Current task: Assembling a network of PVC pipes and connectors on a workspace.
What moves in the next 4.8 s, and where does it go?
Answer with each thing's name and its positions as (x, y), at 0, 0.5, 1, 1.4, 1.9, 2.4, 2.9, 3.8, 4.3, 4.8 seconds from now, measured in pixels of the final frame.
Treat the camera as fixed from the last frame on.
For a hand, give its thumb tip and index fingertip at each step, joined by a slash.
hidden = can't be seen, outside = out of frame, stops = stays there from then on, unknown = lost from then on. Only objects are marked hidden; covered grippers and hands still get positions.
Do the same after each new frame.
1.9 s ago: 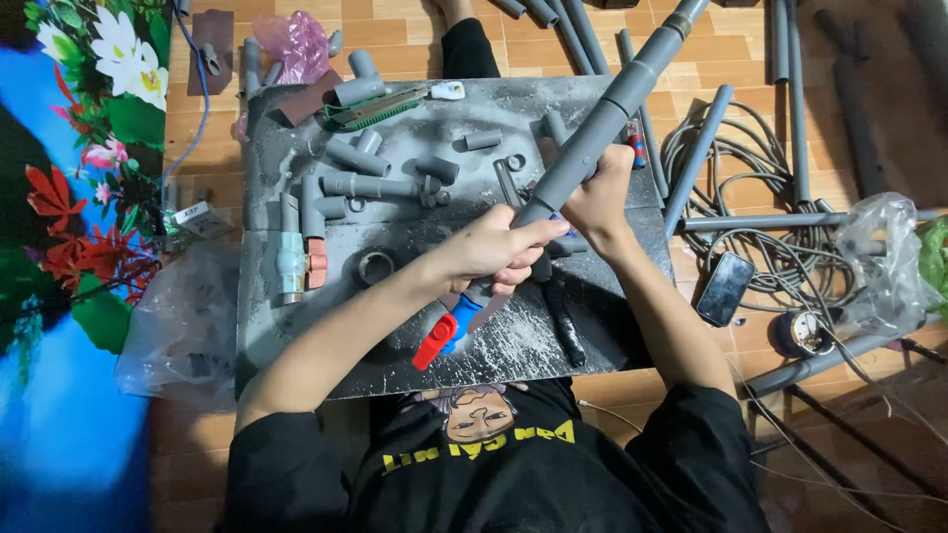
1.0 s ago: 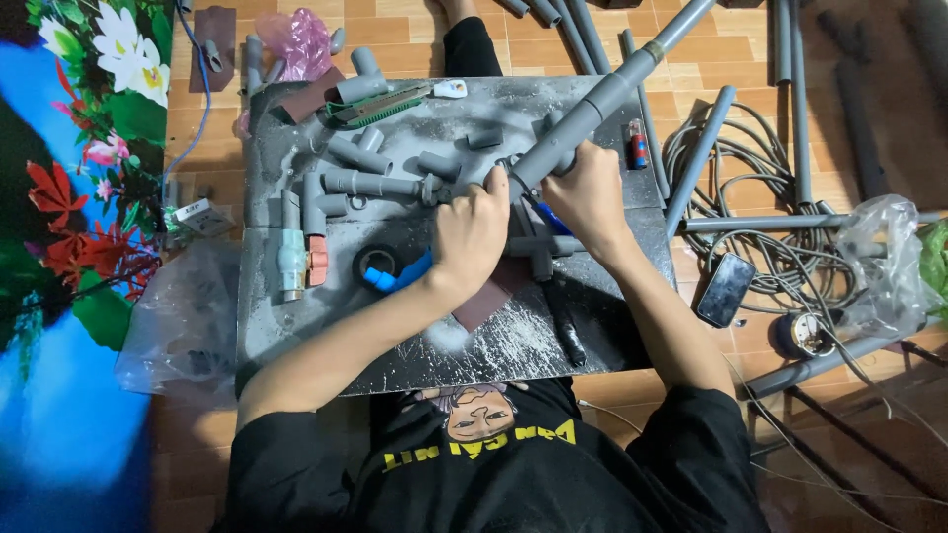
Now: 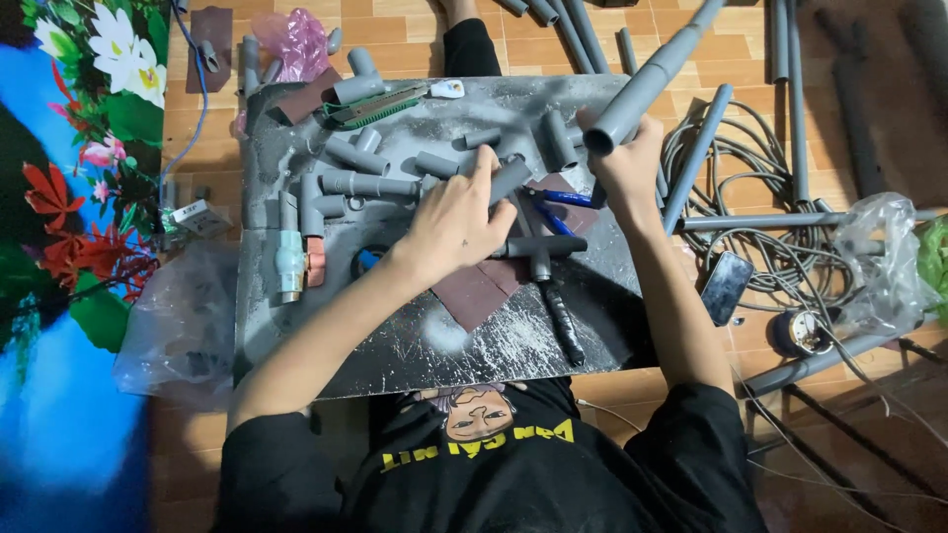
long stepped gray PVC pipe assembly: (646, 86) (582, 123) (571, 143) (572, 153) (565, 154) (551, 154) (541, 161) (556, 164) (554, 171) (544, 174)
gray pipe with blue valve and red handle: (437, 219) (350, 163) (308, 181) (299, 176) (295, 177) (288, 184) (286, 206) (291, 202) (291, 199) (304, 189)
left hand: (504, 201)/(494, 175) (398, 150)/(449, 124) (397, 166)/(404, 131) (412, 180)/(405, 142) (414, 193)/(403, 145) (412, 182)/(375, 160) (403, 171)/(364, 184) (410, 179)/(362, 170) (430, 214)/(374, 169) (438, 242)/(397, 192)
right hand: (575, 123)/(588, 135) (599, 136)/(599, 159) (662, 134)/(658, 132) (651, 143)/(652, 133) (645, 144)/(646, 129) (619, 155)/(618, 135) (610, 169)/(601, 155) (632, 171)/(611, 168) (622, 152)/(608, 156) (616, 126)/(599, 177)

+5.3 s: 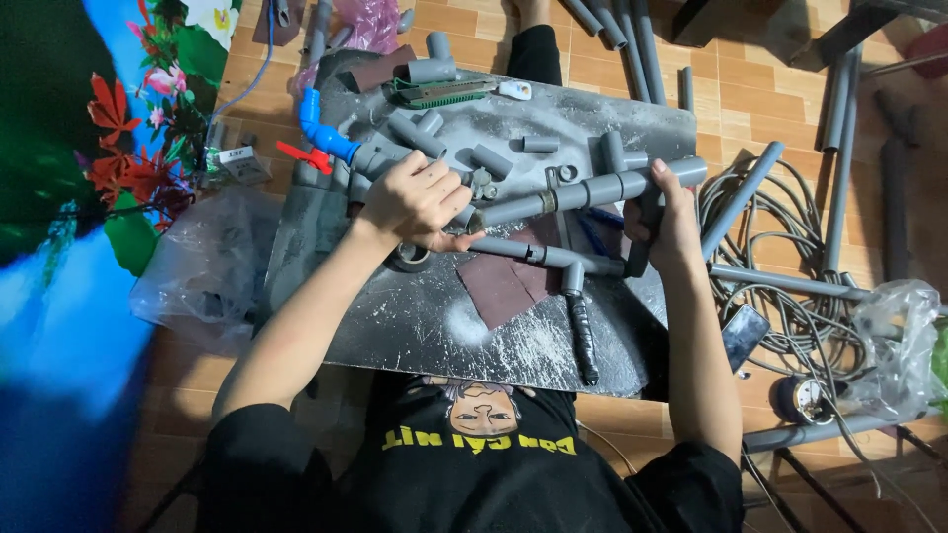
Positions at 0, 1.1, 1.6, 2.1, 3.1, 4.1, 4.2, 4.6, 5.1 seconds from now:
long stepped gray PVC pipe assembly: (594, 191) (617, 211) (603, 190) (605, 186) (639, 202) (617, 200) (616, 201) (665, 168) (611, 201)
left hand: (485, 237)/(449, 200) (487, 231)/(450, 202) (492, 237)/(459, 189) (493, 231)/(457, 184) (497, 234)/(457, 203) (483, 232)/(459, 195) (485, 228)/(462, 192) (488, 210)/(444, 179) (484, 231)/(460, 186)
right hand: (666, 159)/(638, 188) (699, 205)/(671, 198) (677, 161)/(660, 170) (678, 158)/(652, 175) (724, 218)/(704, 206) (704, 193)/(665, 194) (705, 193)/(668, 190) (767, 192)/(721, 185) (694, 193)/(664, 191)

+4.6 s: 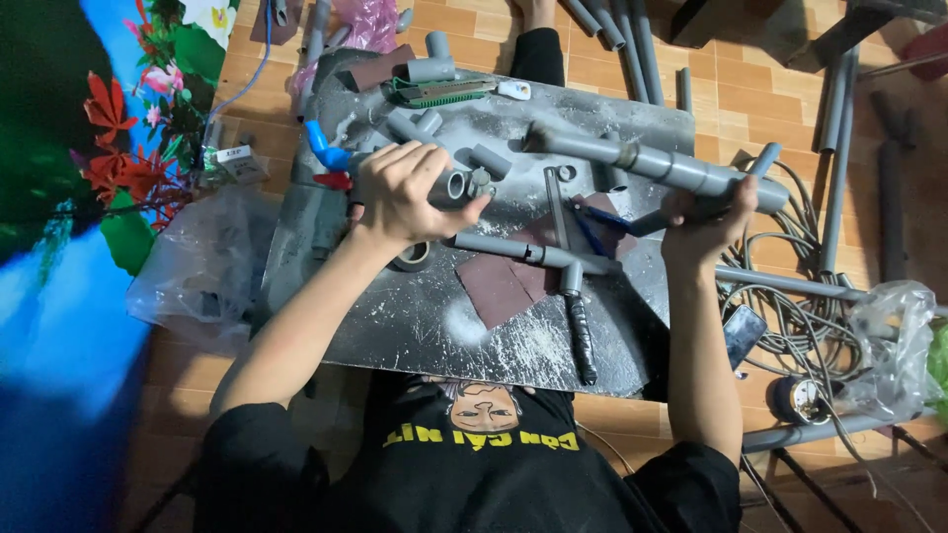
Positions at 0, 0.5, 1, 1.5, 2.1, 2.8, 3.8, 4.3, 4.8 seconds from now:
long stepped gray PVC pipe assembly: (662, 166) (608, 199) (636, 192) (610, 199) (637, 182) (621, 163) (573, 243) (538, 260) (538, 268)
gray pipe with blue valve and red handle: (370, 169) (375, 173) (374, 166) (376, 170) (375, 166) (471, 200) (469, 217) stops
left hand: (486, 208)/(442, 177) (482, 229)/(457, 184) (499, 239)/(451, 185) (490, 236)/(456, 190) (494, 244)/(456, 174) (528, 236)/(530, 234) (502, 238)/(486, 200) (485, 240)/(482, 203) (499, 264)/(508, 216)
right hand: (763, 189)/(718, 183) (691, 190)/(661, 189) (731, 193)/(692, 187) (689, 189)/(677, 180) (733, 188)/(681, 168) (664, 190)/(660, 208) (584, 265)/(611, 250) (579, 254)/(580, 262) (583, 250)/(583, 265)

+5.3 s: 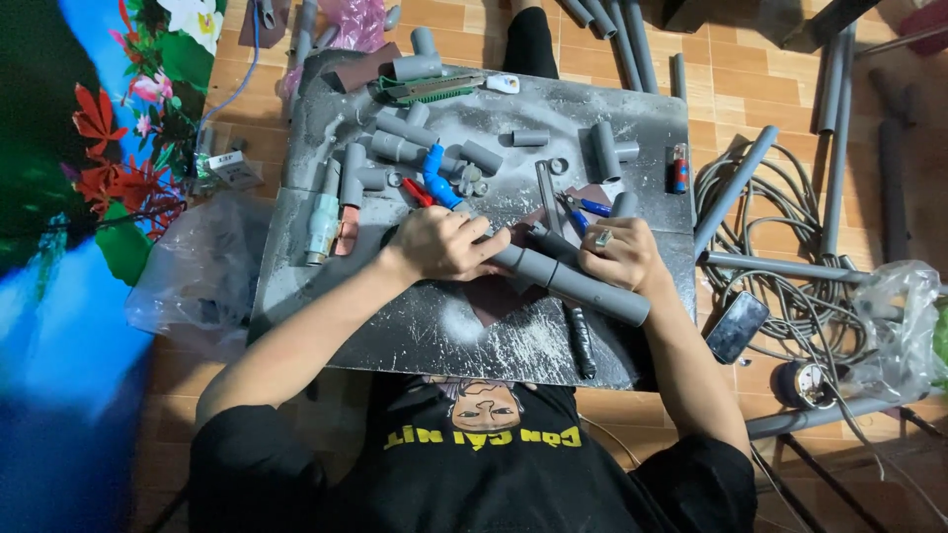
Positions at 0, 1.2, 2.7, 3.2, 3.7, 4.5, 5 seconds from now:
long stepped gray PVC pipe assembly: (542, 269) (546, 257) (621, 148) (665, 137) (723, 120) (788, 115) (753, 102)
left hand: (506, 269)/(506, 224) (496, 246)/(462, 202) (457, 175)/(468, 163) (471, 179)/(468, 173) (471, 183)/(468, 177) (476, 187)/(479, 189) (476, 191)/(479, 194)
right hand: (580, 253)/(581, 264) (580, 256)/(587, 271) (609, 173)/(644, 194) (660, 151)/(679, 176) (755, 128)/(780, 139) (873, 89)/(932, 96) (816, 74)/(857, 65)

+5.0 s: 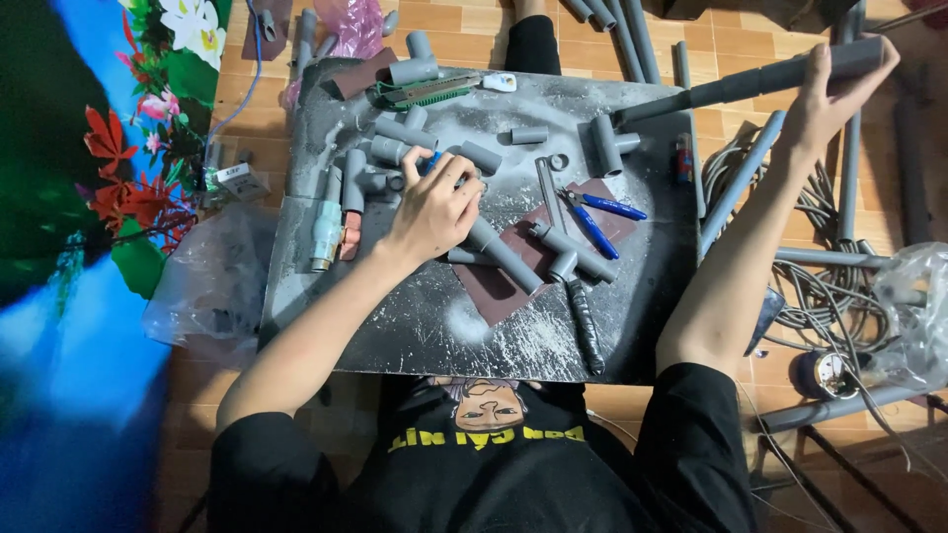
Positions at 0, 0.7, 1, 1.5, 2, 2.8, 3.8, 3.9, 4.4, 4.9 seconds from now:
long stepped gray PVC pipe assembly: (755, 83) (764, 87) (740, 79) (697, 68) (651, 71) (654, 72) (688, 73) (675, 73) (641, 70) (645, 67)
short gray pipe offcut: (527, 135) (527, 135) (527, 135) (527, 135) (527, 135) (508, 152) (520, 180) stops
right hand: (819, 49)/(862, 36) (824, 59)/(875, 47) (794, 51)/(843, 38) (752, 42)/(800, 26) (702, 44)/(749, 20) (714, 43)/(754, 15) (743, 47)/(803, 36) (731, 48)/(790, 33) (691, 41)/(741, 18) (698, 33)/(735, 11)

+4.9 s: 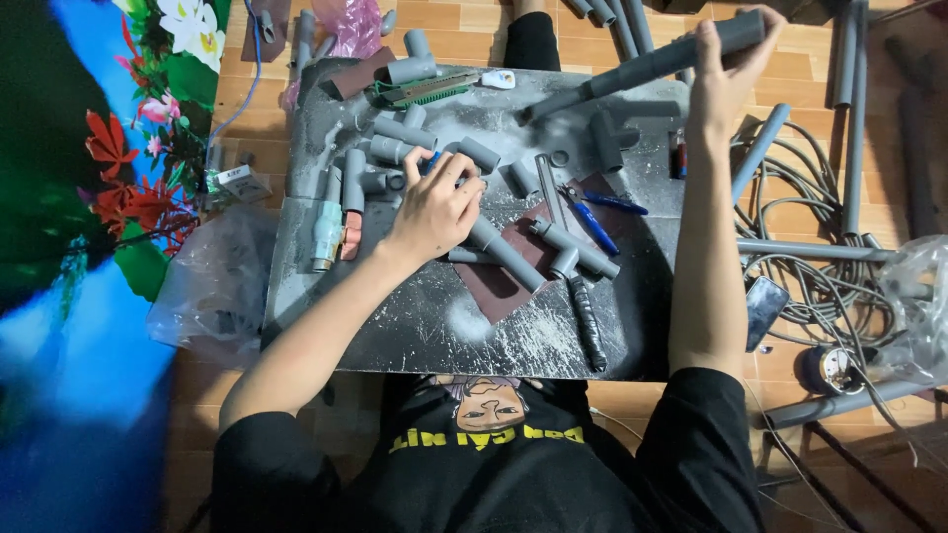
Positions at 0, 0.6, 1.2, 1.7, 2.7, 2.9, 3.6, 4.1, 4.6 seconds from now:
long stepped gray PVC pipe assembly: (647, 67) (626, 75) (636, 80) (654, 79) (577, 199) (574, 195) (576, 177) (573, 180) (592, 177)
left hand: (475, 188)/(477, 192) (477, 186)/(478, 190) (476, 187)/(478, 191) (479, 170)/(473, 160) (482, 128)/(497, 120) (480, 129)/(497, 126) (484, 136)/(504, 126) (491, 135)/(504, 128) (494, 117)/(511, 117)
right hand: (700, 33)/(738, 10) (675, 41)/(729, 15) (684, 37)/(732, 12) (708, 38)/(750, 16) (590, 226)/(633, 211) (583, 220)/(630, 206) (589, 201)/(630, 183) (586, 208)/(627, 195) (615, 209)/(662, 205)

